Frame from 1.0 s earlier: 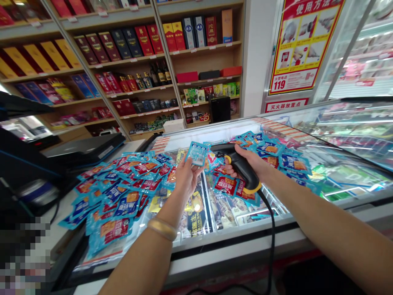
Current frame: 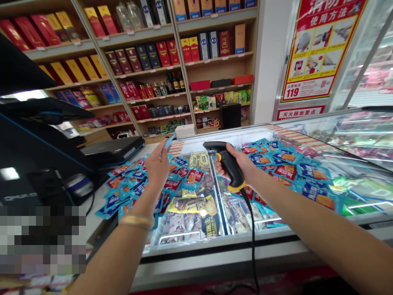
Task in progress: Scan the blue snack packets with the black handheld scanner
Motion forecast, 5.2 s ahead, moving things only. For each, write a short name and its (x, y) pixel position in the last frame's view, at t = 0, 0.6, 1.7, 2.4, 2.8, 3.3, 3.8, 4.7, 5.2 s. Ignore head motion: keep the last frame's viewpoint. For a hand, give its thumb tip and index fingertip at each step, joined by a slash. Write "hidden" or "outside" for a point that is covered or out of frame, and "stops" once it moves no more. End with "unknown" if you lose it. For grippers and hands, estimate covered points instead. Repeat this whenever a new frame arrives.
black handheld barcode scanner: (228, 163) (218, 167) (266, 160) (261, 169) (260, 168) (228, 162) (218, 169) (269, 159) (269, 161)
blue snack packet with red label: (168, 143) hidden (180, 168) (180, 168) (180, 168) hidden hidden hidden hidden
blue snack packet with red label: hidden hidden (228, 160) (223, 159) (222, 160) (174, 145) (174, 158) (175, 183) (175, 183)
left hand: (167, 148)/(168, 141) (174, 162)/(176, 154) (221, 155)/(222, 164) (226, 167)/(224, 163) (225, 167)/(224, 163) (170, 157)/(171, 145) (172, 169)/(168, 156) (252, 198)/(241, 169) (240, 179)/(232, 164)
right hand: (225, 146)/(219, 157) (217, 149)/(210, 161) (265, 143)/(256, 154) (253, 151)/(249, 164) (254, 151)/(249, 162) (227, 144)/(219, 155) (216, 151)/(209, 163) (268, 142)/(259, 152) (267, 143)/(260, 154)

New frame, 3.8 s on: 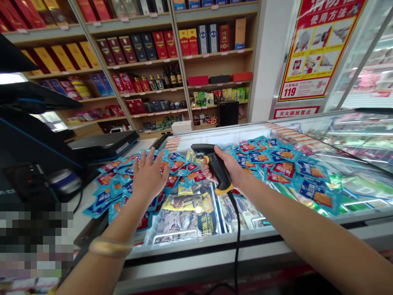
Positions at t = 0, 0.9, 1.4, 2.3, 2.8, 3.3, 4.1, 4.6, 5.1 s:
black handheld barcode scanner: (216, 166) (268, 156) (267, 158) (263, 167) (262, 170) (237, 159) (259, 149) (269, 156) (270, 156)
blue snack packet with red label: (170, 153) (171, 180) (171, 180) (171, 180) (171, 180) hidden hidden hidden hidden
blue snack packet with red label: hidden (242, 182) (235, 181) (218, 167) (218, 167) (201, 173) (169, 183) stops
blue snack packet with red label: hidden hidden hidden (240, 176) (240, 176) (240, 176) (240, 176) (241, 176) (228, 169)
left hand: (167, 165)/(164, 151) (249, 195)/(238, 166) (238, 176)/(230, 161) (208, 150)/(223, 154) (209, 150)/(223, 153) unknown
right hand: (214, 147)/(206, 159) (267, 139)/(258, 149) (266, 140)/(258, 151) (256, 146)/(252, 161) (254, 148)/(250, 164) (233, 141)/(226, 153) (259, 133)/(250, 143) (269, 139)/(261, 149) (271, 140)/(262, 150)

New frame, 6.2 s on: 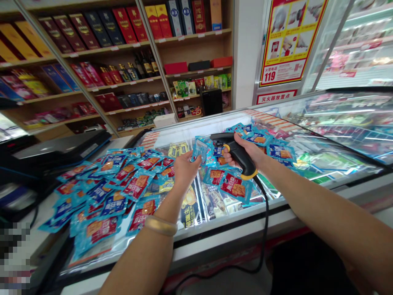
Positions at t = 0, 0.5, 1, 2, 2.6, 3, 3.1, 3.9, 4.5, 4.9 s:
black handheld barcode scanner: (238, 152) (210, 148) (186, 158) (245, 144) (241, 150) (237, 155) (237, 156) (218, 153) (202, 154) (244, 142)
blue snack packet with red label: (200, 152) (147, 151) (142, 156) (133, 167) (133, 167) (133, 167) (133, 167) hidden hidden hidden
blue snack packet with red label: (233, 186) (233, 186) (232, 184) (231, 179) (197, 156) (197, 151) (197, 153) (160, 146) (142, 156) (130, 163)
left hand: (201, 157)/(198, 153) (151, 150)/(155, 140) (139, 166)/(142, 157) (237, 191)/(241, 170) (194, 148)/(198, 151) (195, 147)/(203, 150) (198, 149)/(203, 152) (170, 148)/(163, 143) (158, 159)/(147, 148) (224, 189)/(224, 162)
right hand: (233, 135)/(227, 148) (208, 129)/(200, 142) (184, 140)/(176, 152) (244, 127)/(238, 137) (238, 132)/(230, 143) (230, 137)/(225, 151) (230, 137)/(225, 150) (214, 134)/(207, 147) (199, 136)/(192, 147) (243, 126)/(235, 135)

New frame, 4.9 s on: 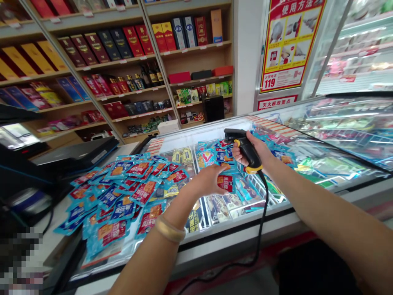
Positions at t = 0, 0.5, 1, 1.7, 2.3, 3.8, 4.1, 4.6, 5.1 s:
black handheld barcode scanner: (246, 147) (245, 150) (240, 159) (238, 163) (193, 166) (251, 149) (251, 148) (246, 155) (242, 154)
blue snack packet with red label: (225, 183) (221, 180) (204, 158) (195, 154) (132, 160) (141, 168) stops
blue snack packet with navy label: hidden hidden hidden hidden hidden (217, 162) (215, 150) (210, 151) (202, 147)
left hand: (227, 194)/(227, 167) (221, 189)/(225, 168) (194, 152)/(204, 155) (186, 150)/(194, 151) (139, 162)/(136, 157) (222, 162)/(223, 160) (212, 151)/(210, 157) (210, 155)/(207, 155) (200, 151)/(199, 145)
right hand: (245, 133)/(238, 142) (245, 134)/(238, 144) (235, 141)/(229, 153) (230, 145)/(228, 159) (189, 148)/(183, 161) (251, 133)/(243, 142) (252, 132)/(243, 142) (243, 138)/(235, 150) (240, 137)/(233, 148)

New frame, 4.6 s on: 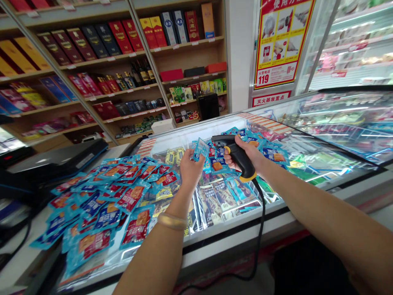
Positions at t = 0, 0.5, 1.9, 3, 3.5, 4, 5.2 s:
black handheld barcode scanner: (238, 155) (234, 153) (244, 149) (241, 157) (239, 161) (222, 158) (251, 146)
blue snack packet with navy label: (201, 152) (193, 148) (124, 178) (124, 178) (124, 178) (124, 178) hidden
blue snack packet with navy label: (219, 165) (219, 165) (222, 167) (203, 159) (203, 156) (166, 152) (127, 175)
left hand: (201, 156)/(198, 155) (191, 152)/(190, 146) (229, 173)/(221, 161) (204, 158)/(201, 156) (204, 160)/(201, 155) (165, 155)/(169, 143) (229, 165)/(226, 151)
right hand: (235, 136)/(227, 150) (232, 136)/(224, 148) (244, 134)/(236, 144) (236, 139)/(230, 152) (233, 142)/(227, 156) (217, 140)/(210, 153) (253, 129)/(244, 140)

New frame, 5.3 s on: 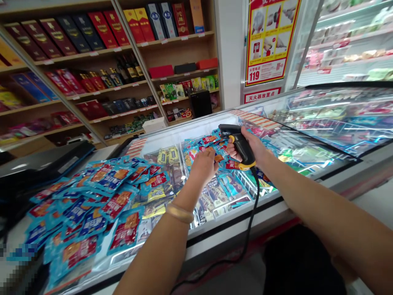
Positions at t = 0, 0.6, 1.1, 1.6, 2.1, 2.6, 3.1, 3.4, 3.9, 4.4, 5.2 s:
black handheld barcode scanner: (240, 143) (239, 147) (235, 155) (232, 159) (205, 158) (210, 153) (235, 141) (234, 141) (234, 143) (227, 154) (193, 160)
blue snack packet with navy label: (216, 157) (209, 163) (196, 152) (199, 154) (154, 151) (129, 182) (129, 182) (129, 182) (129, 182) (129, 182) hidden
blue snack packet with navy label: hidden hidden hidden hidden hidden hidden (211, 142) (213, 146) (199, 151) (191, 149) hidden
left hand: (216, 163)/(216, 154) (203, 166)/(204, 162) (199, 159)/(199, 155) (199, 159)/(198, 153) (151, 166)/(153, 152) (164, 174)/(161, 161) (215, 148)/(207, 136) (214, 151)/(210, 142) (195, 156)/(199, 160) (193, 154)/(193, 161) (139, 173)/(142, 162)
right hand: (240, 128)/(232, 138) (238, 129)/(231, 141) (228, 136)/(223, 150) (225, 139)/(221, 155) (199, 140)/(193, 154) (207, 135)/(199, 148) (237, 125)/(228, 136) (236, 124)/(226, 135) (236, 125)/(227, 136) (222, 136)/(217, 149) (191, 141)/(182, 155)

